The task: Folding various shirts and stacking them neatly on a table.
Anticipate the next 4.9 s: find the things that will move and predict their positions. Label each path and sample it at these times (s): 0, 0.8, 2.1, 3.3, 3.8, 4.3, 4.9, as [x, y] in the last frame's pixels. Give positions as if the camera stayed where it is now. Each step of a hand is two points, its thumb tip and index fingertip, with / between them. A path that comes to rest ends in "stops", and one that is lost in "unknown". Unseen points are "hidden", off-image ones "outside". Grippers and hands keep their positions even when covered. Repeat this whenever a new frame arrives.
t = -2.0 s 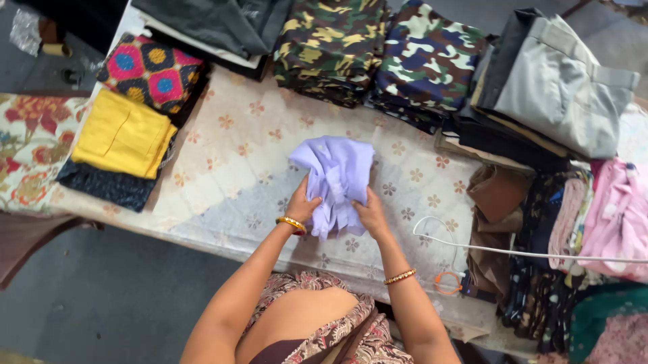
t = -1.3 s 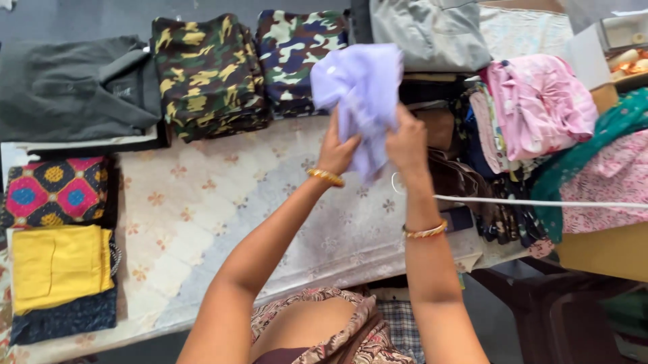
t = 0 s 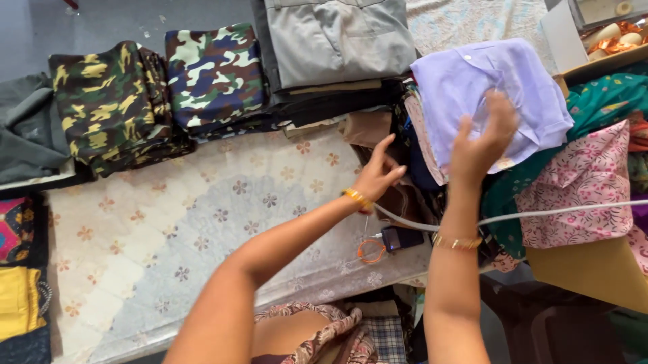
lavender shirt: [488, 101] [329, 221] stops
blue and white plaid shirt: [383, 340] [383, 340] [367, 342] hidden hidden outside outside
left hand: [403, 170]/[391, 135] [247, 324]/[265, 318] [243, 343]/[252, 332] [237, 345]/[248, 328] [257, 329]/[271, 312] outside [229, 347]/[244, 331]
right hand: [465, 119]/[489, 95] [318, 298]/[312, 294] [360, 324]/[376, 312] unknown

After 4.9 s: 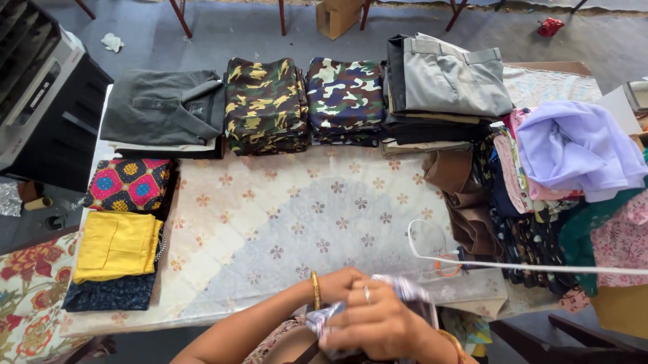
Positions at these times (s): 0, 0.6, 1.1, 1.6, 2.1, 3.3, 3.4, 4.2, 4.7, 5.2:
blue and white plaid shirt: [375, 308] [298, 253] [349, 202] [458, 104] [308, 207] [316, 199] [307, 199] [317, 190] [312, 192] [299, 196]
left hand: [365, 293]/[376, 283] [212, 208]/[246, 190] [257, 154]/[251, 139] [250, 32]/[245, 38] [191, 176]/[190, 164] [266, 232]/[265, 225] [259, 209]/[252, 198] [277, 223]/[286, 208] [243, 241]/[250, 222] [207, 243]/[197, 241]
right hand: [344, 344]/[335, 345] [321, 261]/[312, 241] [458, 134]/[452, 143] [521, 185]/[531, 158] [304, 287]/[286, 265] [377, 208]/[376, 199] [382, 188]/[384, 175] [418, 197]/[419, 197] [428, 191]/[431, 194] [416, 205]/[421, 205]

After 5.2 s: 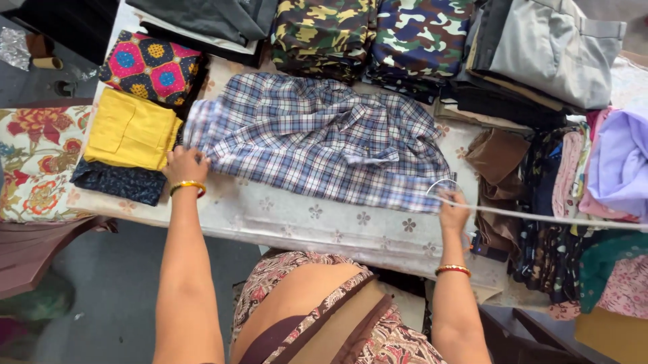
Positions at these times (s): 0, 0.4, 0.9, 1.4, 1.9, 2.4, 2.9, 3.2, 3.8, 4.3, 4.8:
blue and white plaid shirt: [322, 142] [314, 138] [319, 145] [345, 77] [327, 144] [327, 147] [320, 155] stops
left hand: [211, 160]/[201, 155] [221, 168]/[181, 167] [224, 140]/[226, 145] [203, 33]/[218, 28] [226, 152]/[227, 153] [201, 155]/[192, 148] [203, 167]/[173, 149] [259, 163]/[248, 143] [229, 165]/[213, 145] [205, 174]/[166, 169] [201, 173]/[160, 159]
right hand: [442, 191]/[446, 193] [428, 208]/[440, 209] [419, 188]/[427, 186] [502, 122]/[524, 114] [441, 203]/[453, 202] [452, 214]/[469, 204] [426, 220]/[438, 208] [413, 213]/[421, 205] [422, 202]/[434, 199] [424, 208]/[447, 205] [434, 218]/[440, 217]

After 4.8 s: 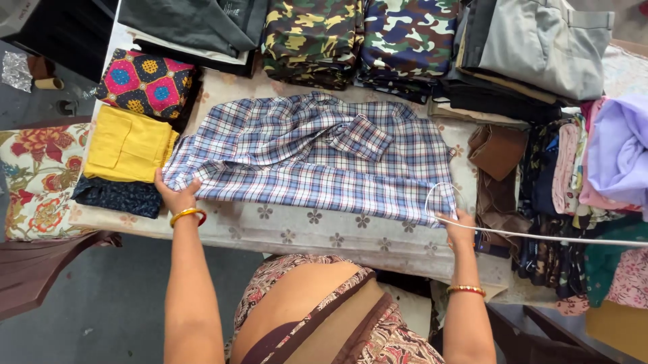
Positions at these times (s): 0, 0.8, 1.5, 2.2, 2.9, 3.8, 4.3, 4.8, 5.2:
blue and white plaid shirt: [314, 159] [309, 164] [311, 164] [311, 165] [318, 165] [324, 164] [332, 166] [327, 166] [326, 172]
left hand: [201, 182]/[160, 170] [236, 190]/[239, 187] [218, 175]/[226, 183] [235, 177]/[236, 189] [280, 186]/[278, 181] [268, 197]/[254, 174] [310, 134]/[308, 125] [329, 120]/[319, 112] [305, 135]/[304, 128]
right hand: [436, 215]/[442, 213] [358, 144]/[373, 113] [452, 169]/[451, 164] [429, 214]/[446, 200] [375, 207]/[385, 188] [406, 216]/[418, 194] [444, 158]/[446, 152] [423, 137]/[428, 129] [429, 189]/[431, 181]

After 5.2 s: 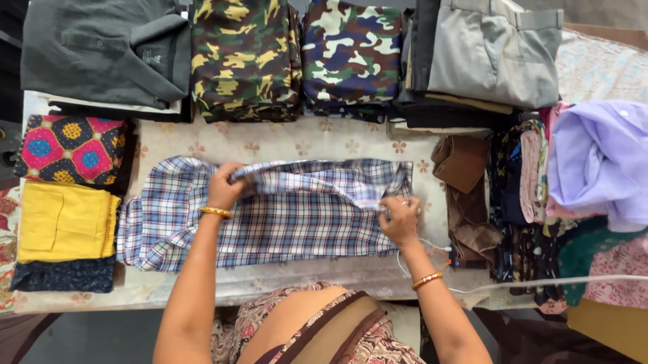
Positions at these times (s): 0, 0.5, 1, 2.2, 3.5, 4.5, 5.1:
blue and white plaid shirt: [271, 212] [277, 219] [273, 219] [287, 216] [287, 207] [278, 214] [282, 213]
left hand: [244, 176]/[242, 167] [257, 182]/[259, 174] [245, 189]/[252, 178] [200, 172]/[178, 152] [191, 157]/[181, 152] [286, 222]/[306, 196] [282, 213]/[275, 205]
right hand: [383, 210]/[383, 202] [378, 216]/[373, 203] [365, 165]/[367, 148] [400, 163]/[413, 148] [408, 160]/[415, 148] [391, 194]/[389, 190] [357, 243]/[358, 226]

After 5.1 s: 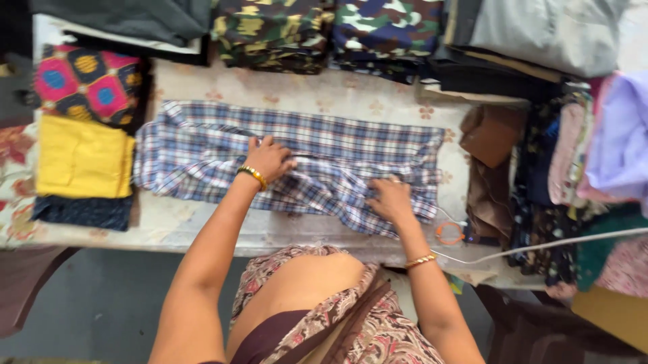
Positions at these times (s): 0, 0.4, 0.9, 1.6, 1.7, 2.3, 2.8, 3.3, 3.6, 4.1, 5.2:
blue and white plaid shirt: [294, 165] [296, 162] [298, 160] [292, 158] [296, 160] [295, 158] [284, 157] [278, 160] [282, 163] [287, 159] [289, 153]
left hand: [294, 164]/[288, 156] [228, 155]/[238, 138] [225, 129]/[220, 123] [204, 113]/[197, 98] [197, 117]/[189, 104] [195, 110]/[166, 90] [189, 118]/[162, 94] [256, 153]/[239, 126] [271, 160]/[256, 132] [273, 163]/[267, 143] [264, 167]/[266, 151]
right hand: [367, 203]/[371, 186] [409, 210]/[411, 195] [427, 150]/[441, 135] [376, 157]/[377, 141] [336, 174]/[330, 159] [301, 190]/[286, 178] [330, 180]/[320, 168] [419, 156]/[436, 145] [412, 153]/[436, 138] [413, 153]/[433, 141] [413, 164]/[430, 148]

